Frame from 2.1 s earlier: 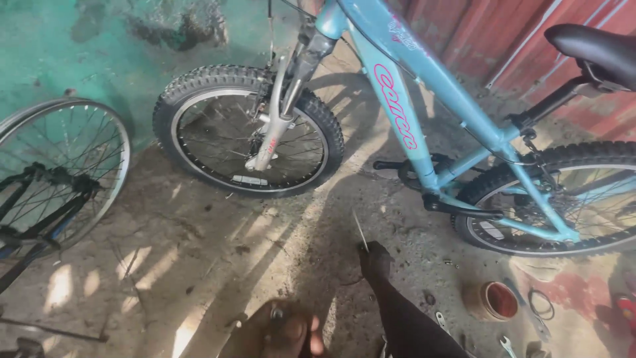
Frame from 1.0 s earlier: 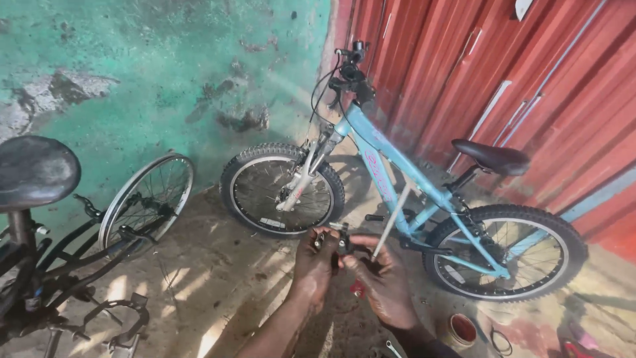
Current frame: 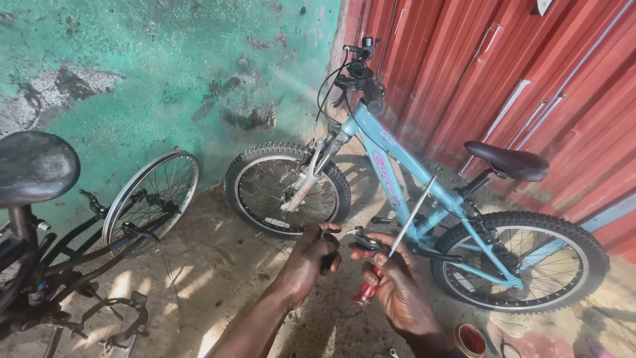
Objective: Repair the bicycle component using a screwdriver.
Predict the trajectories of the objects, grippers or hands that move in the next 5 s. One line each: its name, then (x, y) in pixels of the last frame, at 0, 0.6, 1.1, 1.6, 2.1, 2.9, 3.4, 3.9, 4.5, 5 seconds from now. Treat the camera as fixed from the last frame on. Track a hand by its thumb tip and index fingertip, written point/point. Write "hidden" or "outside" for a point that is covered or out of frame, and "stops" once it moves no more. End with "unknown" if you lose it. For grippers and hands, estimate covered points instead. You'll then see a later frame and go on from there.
red reflector with black back: (365, 245) (357, 260) (360, 257) (354, 262) (356, 270) (358, 271) stops
left hand: (329, 246)/(341, 231) (347, 244)/(341, 254) (348, 243)/(345, 251) (347, 246)/(345, 245) (355, 253)/(353, 252) (358, 254)/(356, 252) (359, 254)/(349, 261) (362, 261)/(355, 250) (364, 263)/(351, 258) (357, 252)/(350, 260)
right hand: (377, 257)/(369, 239) (360, 278)/(358, 250) (362, 277)/(367, 250) (353, 278)/(362, 253) (365, 259)/(364, 251) (366, 256)/(367, 252) (368, 255)/(369, 252) (368, 256)/(371, 254) (368, 257)/(371, 255) (366, 258)/(364, 251)

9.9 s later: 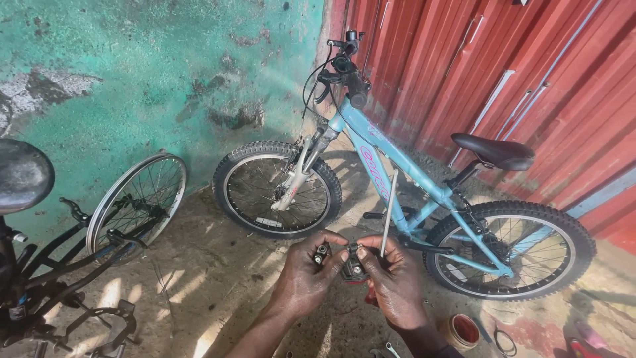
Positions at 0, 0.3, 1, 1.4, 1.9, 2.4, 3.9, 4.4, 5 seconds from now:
red-handled screwdriver: (384, 243) (376, 245) (379, 248) (381, 246) (381, 245) (381, 244) (372, 258) (372, 257) (368, 262)
red reflector with black back: (354, 268) (350, 271) (352, 270) (353, 268) (353, 269) (353, 267) (345, 281) (347, 283) (354, 285)
left hand: (345, 251)/(346, 250) (348, 253)/(345, 257) (336, 240)/(340, 255) (335, 239)/(340, 250) (340, 245)/(329, 262) (343, 245)/(344, 255) (338, 252)/(335, 263) (340, 253)/(332, 274) (332, 244)/(336, 273)
right hand: (360, 251)/(359, 247) (355, 253)/(350, 242) (357, 253)/(352, 245) (359, 250)/(353, 243) (359, 250)/(354, 244) (359, 250)/(354, 243) (350, 262)/(344, 254) (350, 264)/(346, 256) (355, 262)/(346, 264)

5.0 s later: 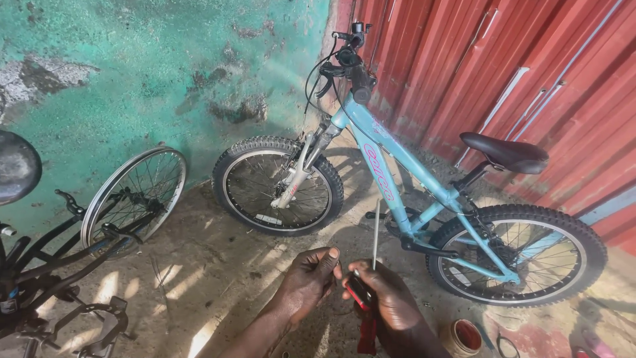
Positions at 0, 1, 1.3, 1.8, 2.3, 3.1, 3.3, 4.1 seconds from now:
red-handled screwdriver: (374, 268) (393, 255) (393, 255) (388, 257) (383, 266) (385, 259) (394, 254) (393, 252)
red reflector with black back: (358, 291) (372, 288) (371, 288) (368, 292) (365, 297) (365, 288) (361, 281) (357, 268)
small black mounting bracket: hidden (337, 260) (337, 262) (337, 263) (337, 263) (336, 265) (333, 277) (316, 263)
left hand: (337, 249)/(339, 279) (347, 268)/(351, 256) (350, 269)/(345, 261) (343, 271)/(349, 266) (341, 273)/(347, 266) (348, 265)/(343, 267) (334, 258)/(334, 267) (312, 246)/(318, 252)
right hand: (360, 268)/(350, 269) (365, 260)/(363, 259) (364, 260)/(363, 259) (359, 265)/(358, 264) (355, 272)/(353, 270) (358, 265)/(359, 258) (360, 260)/(367, 255) (364, 254)/(363, 248)

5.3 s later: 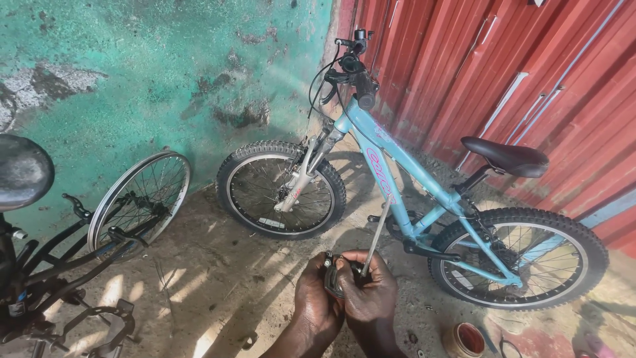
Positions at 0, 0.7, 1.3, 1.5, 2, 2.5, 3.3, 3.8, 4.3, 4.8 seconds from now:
red-handled screwdriver: (369, 261) (373, 271) (377, 267) (380, 266) (408, 244) (403, 247) (406, 249) (405, 249) (405, 258) (403, 255)
small black mounting bracket: (327, 263) (324, 265) (322, 267) (320, 266) (315, 259) (321, 249) stops
left hand: (325, 252)/(335, 253) (323, 260)/(327, 264) (319, 255)/(326, 250) (317, 254)/(328, 250) (318, 242)/(323, 245) (345, 244)/(349, 248) stops
right hand: (339, 263)/(341, 258) (344, 255)/(344, 254) (346, 252)/(345, 248) (346, 251)/(345, 247) (364, 239)/(361, 237) (360, 248)/(354, 241) (353, 258)/(352, 247) stops

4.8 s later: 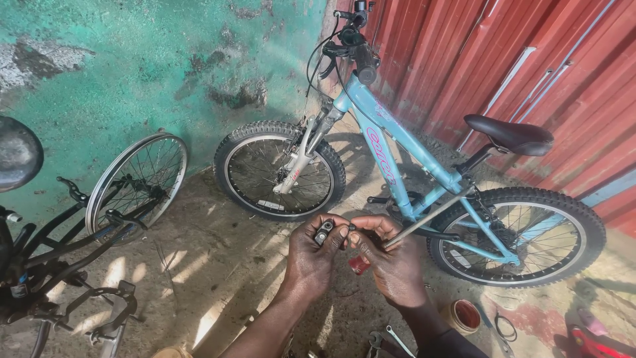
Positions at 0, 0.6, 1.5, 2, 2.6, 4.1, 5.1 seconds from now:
red-handled screwdriver: (402, 234) (401, 241) (398, 234) (387, 239) (337, 262) (325, 248) (340, 240)
red reflector with black back: hidden hidden (332, 266) (331, 261) (265, 233) (261, 233) (271, 229)
small black mounting bracket: (323, 232) (324, 234) (320, 234) (317, 231) (259, 210) (256, 210) (263, 203)
left hand: (345, 226)/(348, 228) (347, 229)/(347, 241) (344, 228)/(345, 242) (338, 226)/(335, 225) (255, 196)/(263, 197) (255, 190)/(267, 188) (259, 188)/(269, 183)
right hand: (352, 236)/(354, 225) (351, 238)/(352, 229) (349, 241)/(351, 232) (346, 245)/(346, 230) (343, 271)/(329, 276) (350, 272)/(337, 256) (394, 248)/(369, 240)

